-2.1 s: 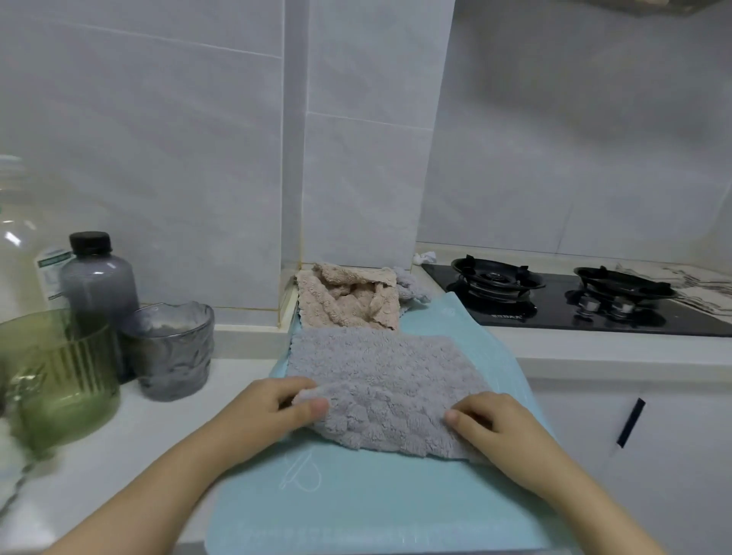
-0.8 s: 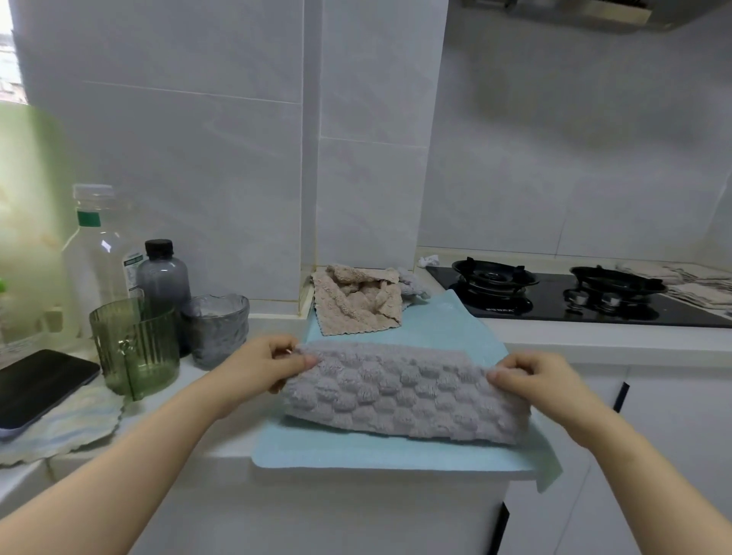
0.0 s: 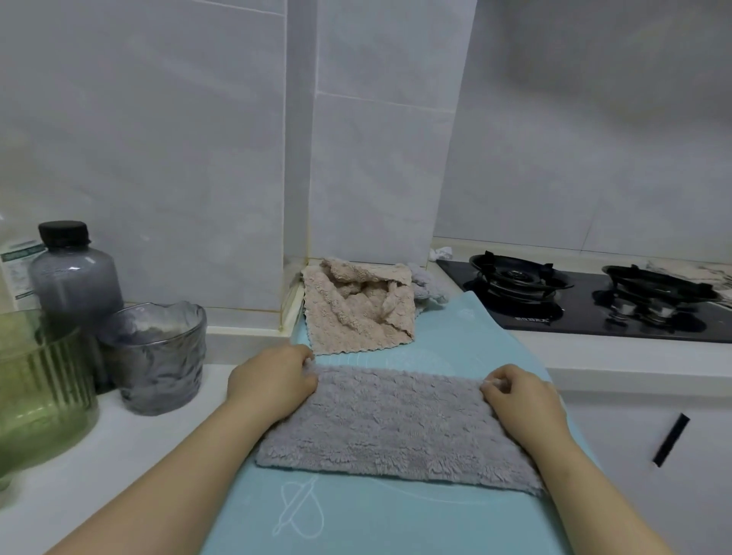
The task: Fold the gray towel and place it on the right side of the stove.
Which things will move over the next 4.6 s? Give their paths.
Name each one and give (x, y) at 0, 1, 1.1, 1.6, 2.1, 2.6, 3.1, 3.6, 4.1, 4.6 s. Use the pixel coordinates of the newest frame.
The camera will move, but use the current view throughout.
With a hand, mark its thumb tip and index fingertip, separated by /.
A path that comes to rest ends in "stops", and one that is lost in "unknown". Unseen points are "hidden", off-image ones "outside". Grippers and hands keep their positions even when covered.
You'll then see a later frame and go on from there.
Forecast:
gray textured towel: (398, 426) (401, 390) (399, 399) (397, 389) (409, 394) (410, 393) (358, 392) (348, 388) (345, 398) (344, 403)
left hand: (313, 361)/(314, 354) (308, 327)/(301, 325) (310, 328)/(302, 326) (303, 331)/(296, 332) (398, 401)/(397, 353) (396, 411)/(395, 372) (319, 297)/(327, 303) (300, 356)/(316, 348) (339, 350)/(342, 318) (336, 374)/(337, 349)
right hand: (487, 380)/(484, 384) (482, 328)/(483, 340) (476, 335)/(475, 347) (479, 332)/(474, 335) (464, 375)/(488, 388) (482, 369)/(494, 369) (385, 294)/(369, 310) (380, 337)/(379, 345) (351, 348)/(343, 331) (356, 377)/(352, 349)

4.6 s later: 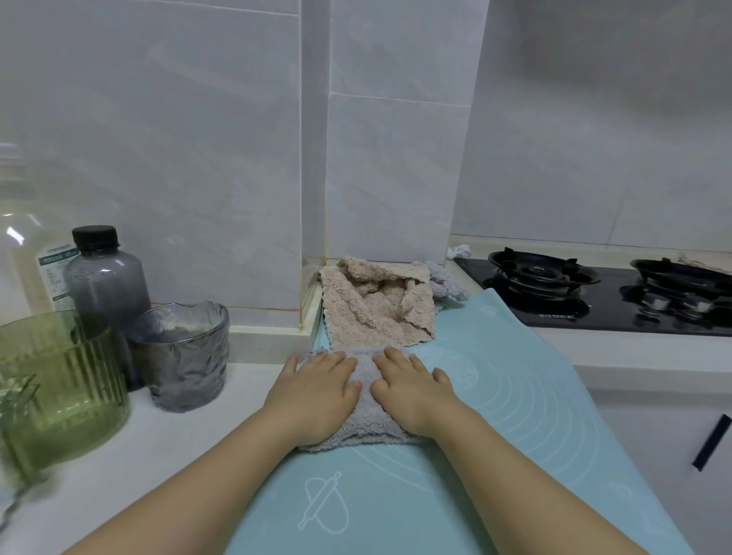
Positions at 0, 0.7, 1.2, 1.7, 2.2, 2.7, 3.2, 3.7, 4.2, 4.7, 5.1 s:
gray textured towel: (365, 402) (362, 399) (368, 356) (429, 295) outside outside outside outside outside outside outside
left hand: (356, 372)/(356, 348) (334, 367)/(341, 359) (333, 366)/(348, 374) (398, 330)/(381, 308) (655, 331)/(686, 311) outside outside outside outside outside outside
right hand: (376, 375)/(372, 348) (376, 367)/(401, 368) (381, 372)/(414, 354) (431, 335)/(408, 341) outside outside outside outside outside outside outside

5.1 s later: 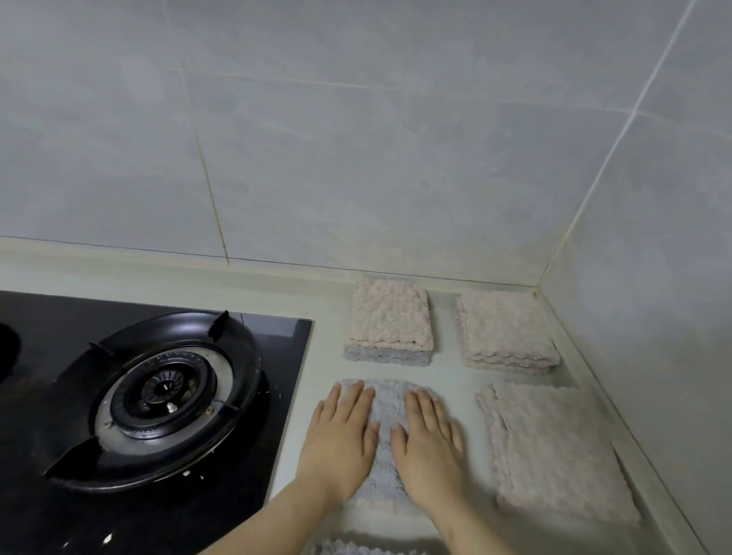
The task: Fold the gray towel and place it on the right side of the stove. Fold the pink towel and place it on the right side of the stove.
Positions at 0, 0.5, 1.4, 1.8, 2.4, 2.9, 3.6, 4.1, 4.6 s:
gray textured towel: (385, 441) (385, 429) (381, 414) stops
left hand: (375, 411)/(369, 376) (377, 408)/(373, 373) outside unknown
right hand: (404, 426)/(405, 379) (396, 411)/(406, 383) outside outside unknown

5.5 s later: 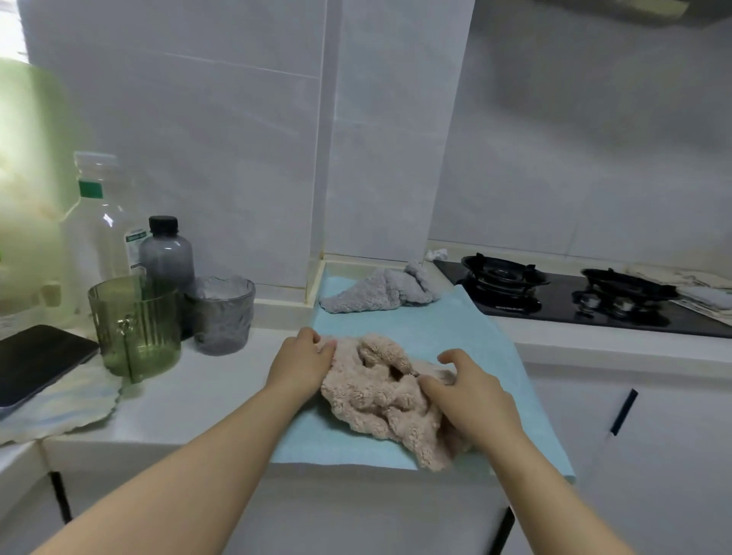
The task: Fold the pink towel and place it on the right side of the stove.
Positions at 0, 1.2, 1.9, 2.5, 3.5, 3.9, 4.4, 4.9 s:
pink textured towel: (385, 395) (395, 387) (395, 367) (393, 363) (393, 369) (392, 366) (396, 360) (399, 371)
left hand: (332, 334)/(319, 338) (330, 310)/(343, 303) (355, 339)/(357, 345) (351, 381)/(364, 357) (326, 379)/(343, 338) (318, 391)/(342, 374) (318, 390)/(338, 374) (299, 396)/(321, 390)
right hand: (424, 372)/(434, 353) (441, 322)/(445, 313) (443, 396)/(443, 387) (416, 417)/(421, 388) (442, 406)/(429, 384) (477, 396)/(455, 379) (501, 390)/(480, 376) (520, 419)/(502, 408)

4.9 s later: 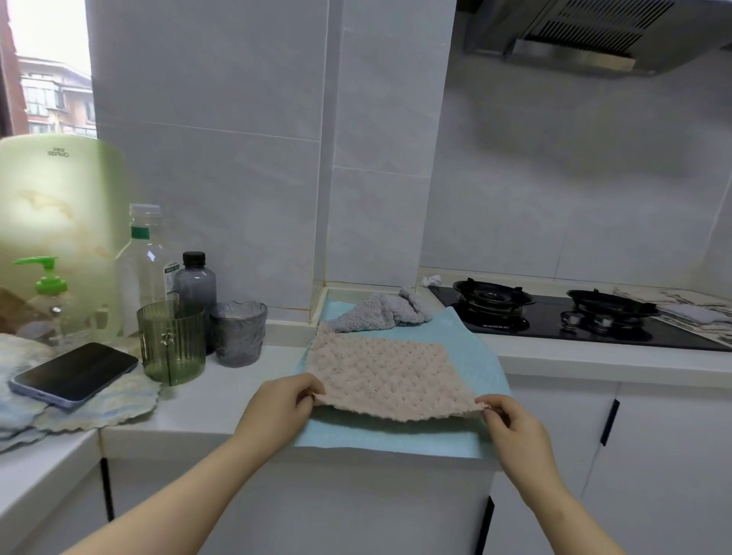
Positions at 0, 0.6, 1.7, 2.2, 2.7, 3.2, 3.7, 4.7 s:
pink textured towel: (389, 375) (394, 399) (386, 394) (384, 390) (387, 378) (403, 376) (395, 375) (342, 366)
left hand: (304, 394)/(322, 389) (318, 376)/(319, 375) (324, 348)/(328, 349) (325, 344)/(328, 348) (336, 329)/(330, 332) (378, 348)/(380, 329) (398, 385)/(406, 370) (310, 331)/(319, 325)
right hand: (488, 409)/(472, 400) (516, 413)/(507, 424) (450, 365)/(447, 364) (451, 360)/(450, 359) (453, 350)/(454, 354) (457, 366)/(475, 361) (454, 380)/(477, 384) (316, 350)/(321, 346)

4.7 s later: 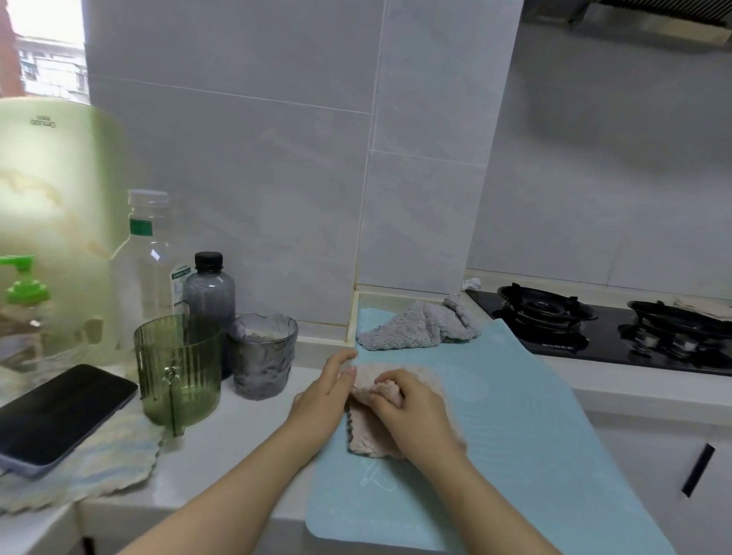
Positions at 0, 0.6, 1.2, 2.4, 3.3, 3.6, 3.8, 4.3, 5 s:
pink textured towel: (398, 412) (400, 411) (397, 418) (402, 412) (460, 393) (651, 391) outside outside outside
left hand: (357, 364)/(366, 354) (356, 361)/(368, 334) (385, 399)/(379, 371) (386, 415)/(377, 416) (453, 384)/(438, 390) (635, 384)/(631, 380) outside outside outside
right hand: (363, 388)/(370, 384) (432, 364)/(421, 346) (403, 394)/(405, 377) (417, 402)/(429, 401) (493, 401)/(486, 403) (690, 399)/(670, 397) outside outside outside

